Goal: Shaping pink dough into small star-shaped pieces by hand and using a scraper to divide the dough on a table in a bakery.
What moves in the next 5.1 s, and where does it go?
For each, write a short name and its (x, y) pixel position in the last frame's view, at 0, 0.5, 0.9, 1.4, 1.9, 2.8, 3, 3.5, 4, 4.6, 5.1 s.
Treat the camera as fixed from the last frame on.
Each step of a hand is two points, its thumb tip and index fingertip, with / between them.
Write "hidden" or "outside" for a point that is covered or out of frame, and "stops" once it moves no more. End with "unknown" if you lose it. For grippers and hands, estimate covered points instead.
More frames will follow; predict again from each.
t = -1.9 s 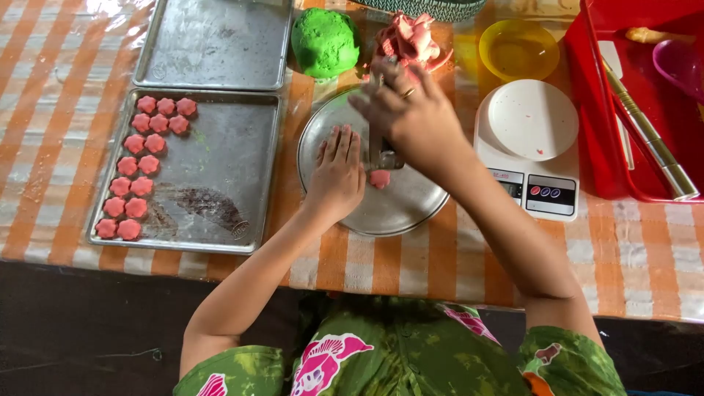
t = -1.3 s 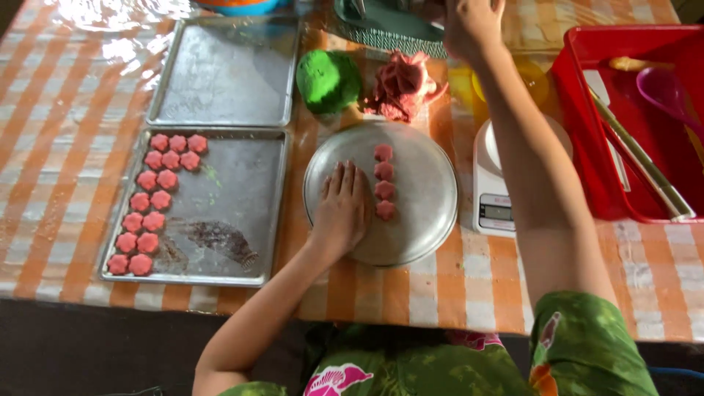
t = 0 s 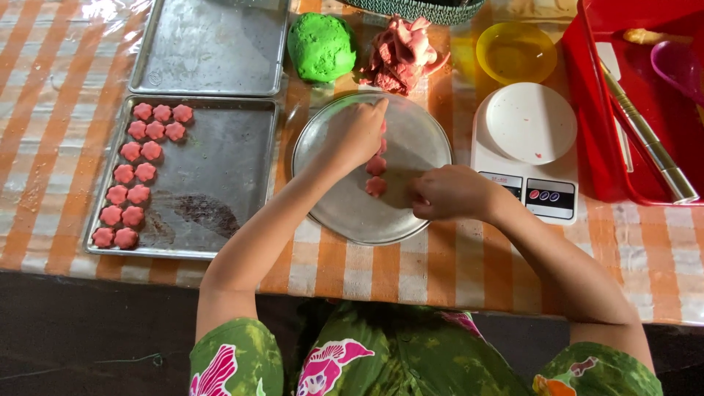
pink star-shaped dough piece: (382, 126) (346, 114) (310, 102) (170, 148) stops
pink star-shaped dough piece: (380, 145) (380, 145) (380, 145) (380, 145) (380, 145) (380, 145) (380, 145) (381, 145) (378, 138) (142, 149) (164, 171)
left hand: (381, 129)/(383, 121) (386, 122)/(389, 108) (315, 97)/(322, 85) (163, 144)/(159, 135) (169, 154)/(164, 144) (202, 147)/(186, 129) (319, 146)/(327, 128) (377, 148)/(379, 146) (381, 148)/(392, 131) (156, 149)/(149, 133) (165, 164)/(157, 162)

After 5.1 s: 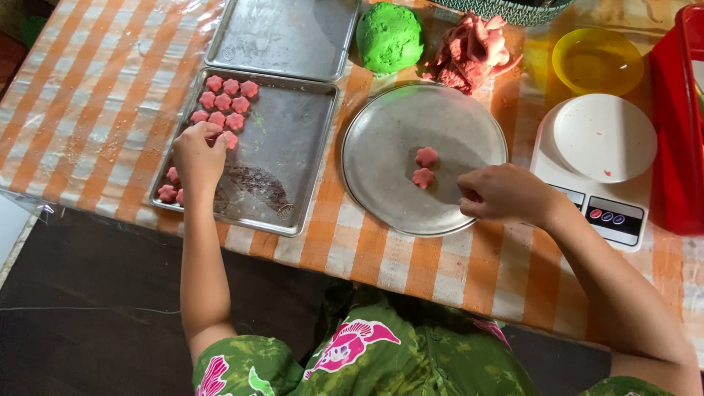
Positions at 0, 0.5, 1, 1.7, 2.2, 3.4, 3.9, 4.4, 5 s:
pink star-shaped dough piece: (426, 156) (426, 156) (426, 156) (426, 156) (426, 156) (426, 156) (403, 175) (216, 153) (217, 161)
left hand: (228, 134)/(220, 131) (235, 146)/(221, 135) (241, 125)/(230, 117) (241, 125)/(232, 117) (352, 124)/(360, 114) (393, 161)/(407, 144) (397, 187)/(405, 175) (220, 156)/(218, 150) (222, 168)/(221, 163)

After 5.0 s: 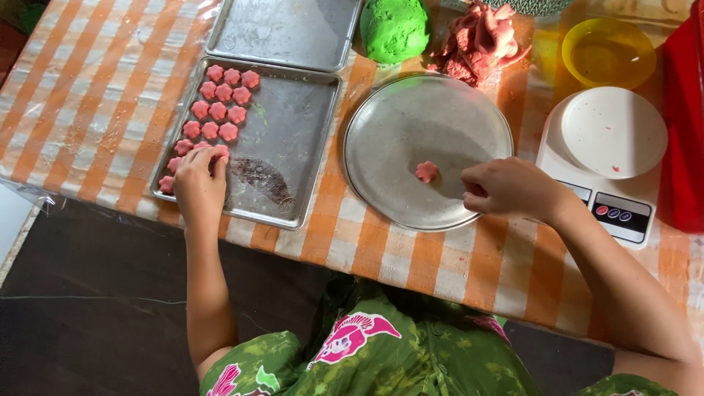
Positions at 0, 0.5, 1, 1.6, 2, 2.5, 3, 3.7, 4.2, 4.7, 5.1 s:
pink star-shaped dough piece: (426, 172) (426, 172) (426, 172) (411, 180) (216, 164) (211, 173) stops
large lump of pink dough: (479, 42) (479, 42) (479, 42) (479, 42) (479, 42) (479, 42) (479, 42) (476, 32) (485, 29) (479, 37) (471, 37)
left hand: (224, 159)/(223, 154) (227, 156)/(223, 152) (408, 173)/(421, 161) (413, 195)/(416, 187) (215, 166)/(212, 155) (208, 170)/(203, 164) (229, 170)/(209, 156) (499, 77)/(504, 24) (510, 20)/(511, 12) (507, 85)/outside (497, 22)/(482, 26)

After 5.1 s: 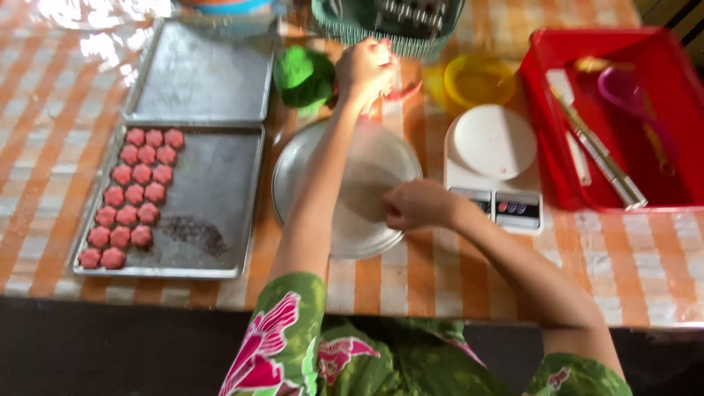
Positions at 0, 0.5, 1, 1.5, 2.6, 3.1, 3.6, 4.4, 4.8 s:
large lump of pink dough: (372, 73) (377, 53) (395, 49) (460, 28) (475, 35) (387, 100) (366, 135) (360, 150) (373, 148)
left hand: (389, 58)/(379, 62) (367, 17)/outside (384, 19)/(400, 11) (415, 85)/(399, 66) (395, 106)/(382, 102) (317, 74)/(319, 57) (331, 107)/(334, 128) (350, 117)/(366, 104) (400, 172)/(379, 113)
right hand: (391, 219)/(401, 218) (422, 59)/(438, 34) (400, 59)/(401, 46) (467, 35)/(473, 5) outside/(512, 18) (389, 107)/(387, 80) (363, 127)/(367, 100) (360, 121)/(369, 136) (383, 89)/(371, 128)

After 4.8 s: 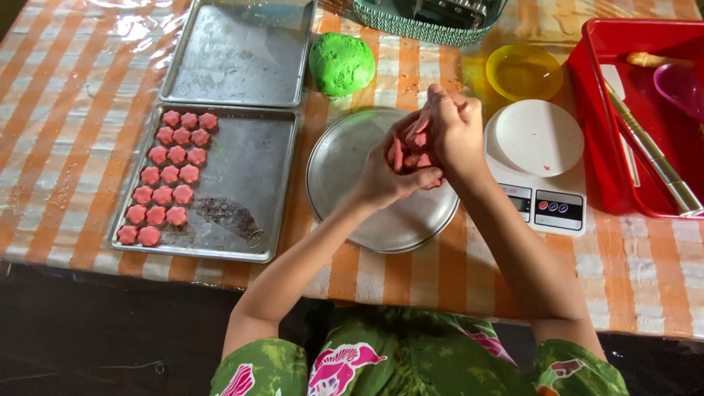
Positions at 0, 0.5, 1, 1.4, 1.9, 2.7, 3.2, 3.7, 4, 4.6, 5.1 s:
large lump of pink dough: (418, 147) (398, 150) (367, 137) (408, 133) (383, 130) (387, 150) (383, 161) (408, 136) (398, 123) (410, 142) (393, 148)
left hand: (442, 173)/(425, 112) (389, 151)/(392, 122) (353, 126)/(346, 111) (356, 108)/(384, 99) (374, 124)/(377, 115) (364, 100)/(396, 113) (393, 115)/(395, 147) (351, 108)/(383, 102) (423, 158)/(385, 88) (415, 145)/(400, 119) (385, 113)/(402, 88)
right hand: (431, 88)/(416, 127) (426, 133)/(408, 57) (358, 161)/(365, 111) (431, 128)/(418, 105) (399, 118)/(405, 100) (402, 114)/(408, 140) (400, 122)/(393, 133) (438, 90)/(442, 116) (425, 92)/(429, 64) (433, 92)/(429, 120) (402, 93)/(384, 119)

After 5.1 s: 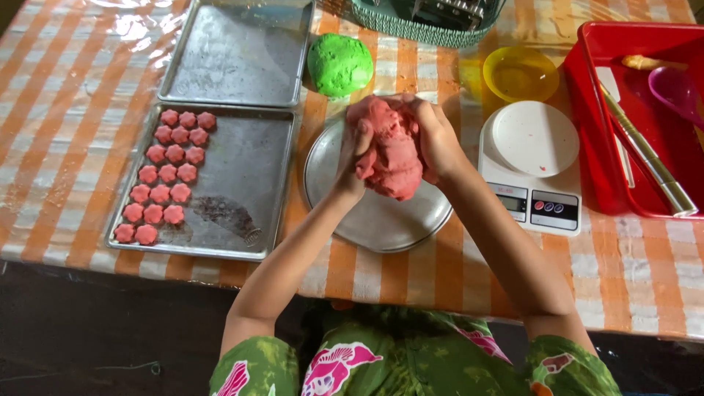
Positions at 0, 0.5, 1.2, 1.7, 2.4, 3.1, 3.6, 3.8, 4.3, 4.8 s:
large lump of pink dough: (389, 147) (398, 162) (366, 125) (378, 132) (380, 166) (386, 180) (400, 150) (408, 160) (360, 120) (397, 156)
left hand: (382, 113)/(399, 89) (374, 149)/(406, 127) (364, 116)/(343, 95) (336, 108)/(353, 91) (356, 107)/(379, 113) (351, 114)/(376, 114) (408, 159)/(379, 108) (435, 179)/(398, 110) (343, 111)/(333, 94) (380, 126)/(396, 126)
right hand: (398, 93)/(381, 119) (417, 111)/(413, 135) (415, 88)/(387, 93) (412, 96)/(400, 104) (398, 117)/(393, 141) (381, 125)/(382, 150) (409, 103)/(412, 128) (403, 112)/(414, 140) (379, 117)/(382, 89) (409, 101)/(418, 131)

